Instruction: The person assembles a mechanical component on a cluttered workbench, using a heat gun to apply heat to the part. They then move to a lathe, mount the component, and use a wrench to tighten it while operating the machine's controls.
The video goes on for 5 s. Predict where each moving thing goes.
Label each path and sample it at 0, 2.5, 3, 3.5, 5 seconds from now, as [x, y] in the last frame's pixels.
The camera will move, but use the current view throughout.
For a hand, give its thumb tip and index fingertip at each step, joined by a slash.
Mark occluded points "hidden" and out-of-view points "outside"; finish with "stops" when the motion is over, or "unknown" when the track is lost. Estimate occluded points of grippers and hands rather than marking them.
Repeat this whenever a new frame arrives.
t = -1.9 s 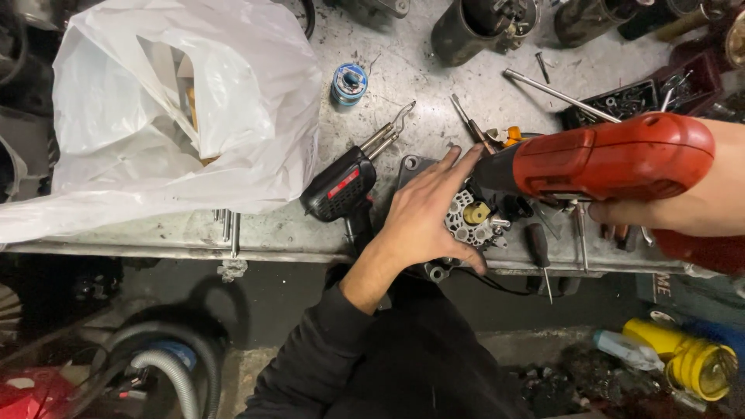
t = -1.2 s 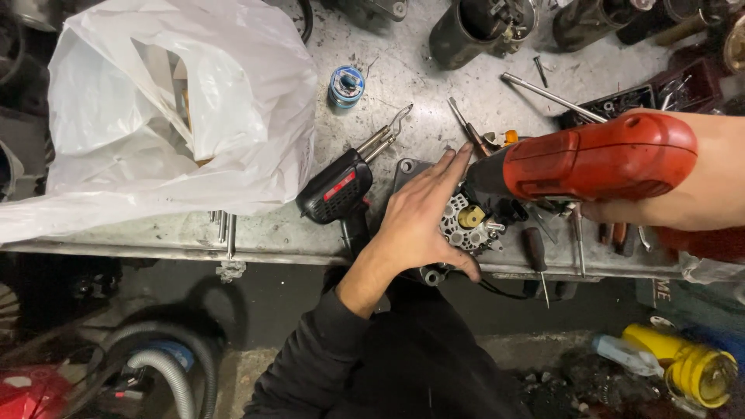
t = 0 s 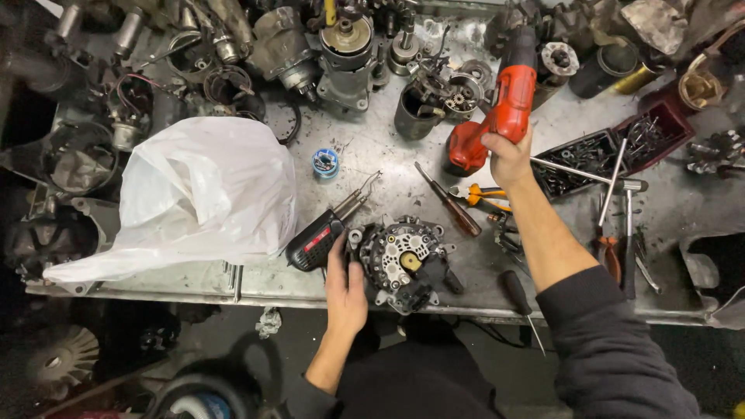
silver alternator: [403, 263] outside outside outside outside
left hand: [355, 262]/[343, 234] outside unknown
right hand: [487, 139]/[498, 114] outside outside outside outside

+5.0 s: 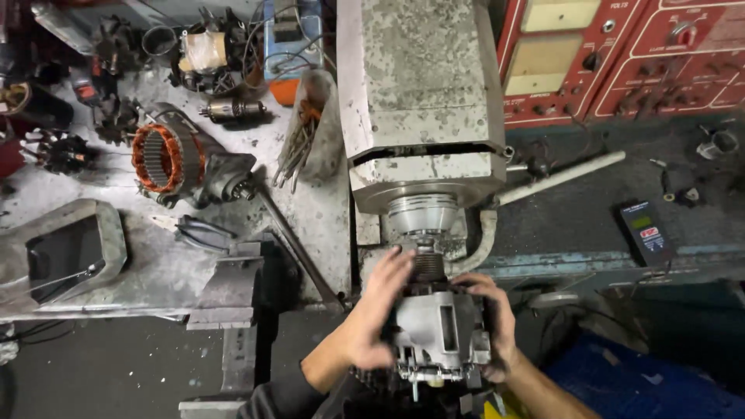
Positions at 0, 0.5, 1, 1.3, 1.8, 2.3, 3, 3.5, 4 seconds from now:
silver alternator: [435, 328] [429, 320] [426, 312] [424, 314] [424, 315] [422, 314] [419, 308] [423, 305] [428, 320]
left hand: [402, 353]/[408, 259] [426, 260]/[424, 259] [364, 282]/[359, 276] [383, 346]/[386, 309] [396, 337]/[394, 323] [385, 330]/[383, 316] [442, 261]/[433, 251] [372, 244]/[389, 246] [324, 216]/[340, 217]
right hand: [485, 371]/[470, 285] [479, 366]/[461, 277] [489, 338]/[493, 289] [470, 343]/[469, 305] [459, 342]/[464, 319] [466, 344]/[467, 319] [459, 338]/[458, 317] [473, 254]/[468, 245] [528, 265]/[508, 259]

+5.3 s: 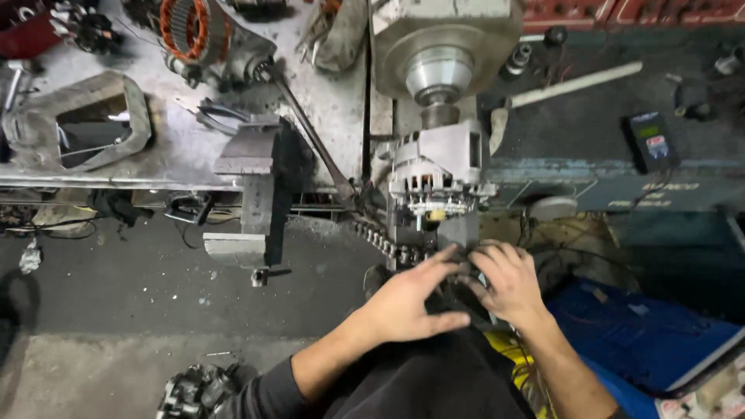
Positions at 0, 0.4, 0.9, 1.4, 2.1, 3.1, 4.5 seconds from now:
metal clamping chain: [384, 244] [395, 248] [442, 277] [416, 209] [426, 189] [437, 162] [451, 166]
black star clamp knob: [475, 270] [450, 284] [495, 296] [481, 219] [502, 192] [513, 161] [510, 171]
left hand: [462, 330]/[462, 277] [417, 312]/[414, 295] [450, 328]/[455, 258] [388, 220]/[382, 194] [396, 201]/[384, 173] [400, 149]/[391, 148] [413, 160]/[413, 154]
right hand: [470, 288]/[471, 259] [459, 296]/[465, 261] [480, 310]/[481, 265] [453, 234]/[478, 207] [466, 207]/[494, 175] [490, 183]/[498, 160] [499, 199]/[497, 149]

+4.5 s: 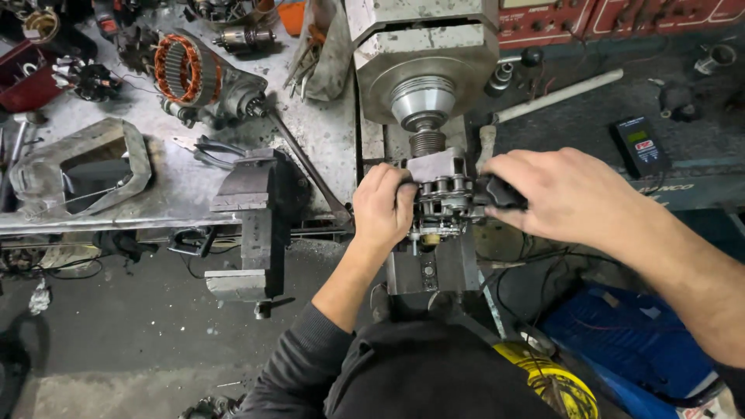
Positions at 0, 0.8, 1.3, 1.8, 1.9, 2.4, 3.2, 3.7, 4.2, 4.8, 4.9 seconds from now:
silver alternator: [435, 191] [435, 191] [429, 200] [430, 206] [430, 208] [434, 190] stops
black star clamp knob: [501, 191] [510, 179] [510, 179] [510, 179] [510, 179] [507, 174] [504, 172] [507, 171] [504, 172] [511, 175] [508, 184]
left hand: [407, 183]/[406, 177] [376, 173]/[371, 157] [395, 148]/[401, 151] [395, 150]/[400, 155] [392, 147]/[397, 154] [394, 182]/[390, 175] [385, 185]/[376, 194] [384, 185]/[377, 193] [382, 185]/[377, 193] [380, 181]/[376, 188] [369, 169]/[368, 176]
right hand: [493, 219]/[487, 170] [520, 180]/[494, 151] [483, 194]/[476, 183] [491, 210]/[475, 187] [491, 208]/[475, 185] [523, 173]/[500, 131] [491, 191]/[515, 169] [476, 195]/[512, 171] [489, 187]/[539, 176] [491, 178]/[531, 163] [516, 160]/[535, 148]

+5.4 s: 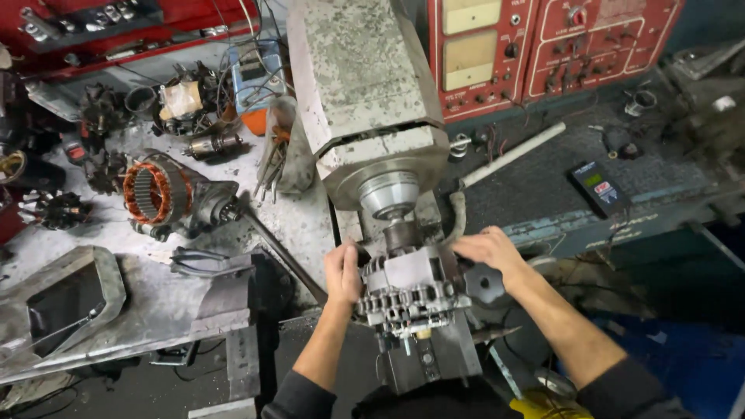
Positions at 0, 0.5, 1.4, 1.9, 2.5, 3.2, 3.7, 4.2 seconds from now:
silver alternator: [409, 284] [408, 283] [411, 297] [408, 292] [403, 298] stops
black star clamp knob: [483, 283] [484, 251] [485, 281] [478, 268] [483, 280] [485, 281] [484, 286] [482, 275]
left hand: [353, 246]/[356, 255] [357, 275]/[356, 275] [367, 289]/[364, 292] [383, 326]/[365, 287] [338, 336]/[341, 329] [413, 349]/[420, 351] [413, 351]/[418, 354] [358, 355]/[350, 358]
right hand: [466, 259]/[456, 247] [474, 255]/[450, 231] [474, 304]/[487, 254] [458, 290]/[502, 269] [473, 308]/[490, 269] [515, 318]/[545, 266] [490, 312]/[483, 254] [472, 308]/[486, 266]

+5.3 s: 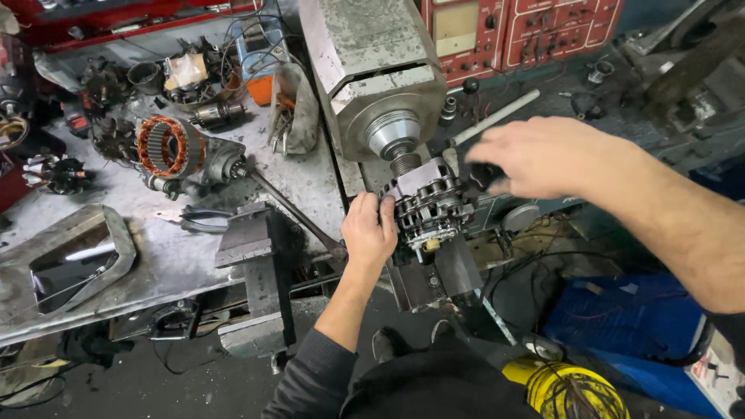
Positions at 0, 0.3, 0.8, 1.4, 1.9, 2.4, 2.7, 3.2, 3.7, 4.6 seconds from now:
right hand: [477, 185]/[498, 162] [470, 176]/[510, 165] [479, 177]/[504, 161] [467, 180]/[515, 175] [470, 171]/[522, 173] [476, 179]/[504, 166] [473, 181]/[528, 177] [480, 188]/[509, 165] [505, 194]/[523, 163] [495, 198]/[475, 158]

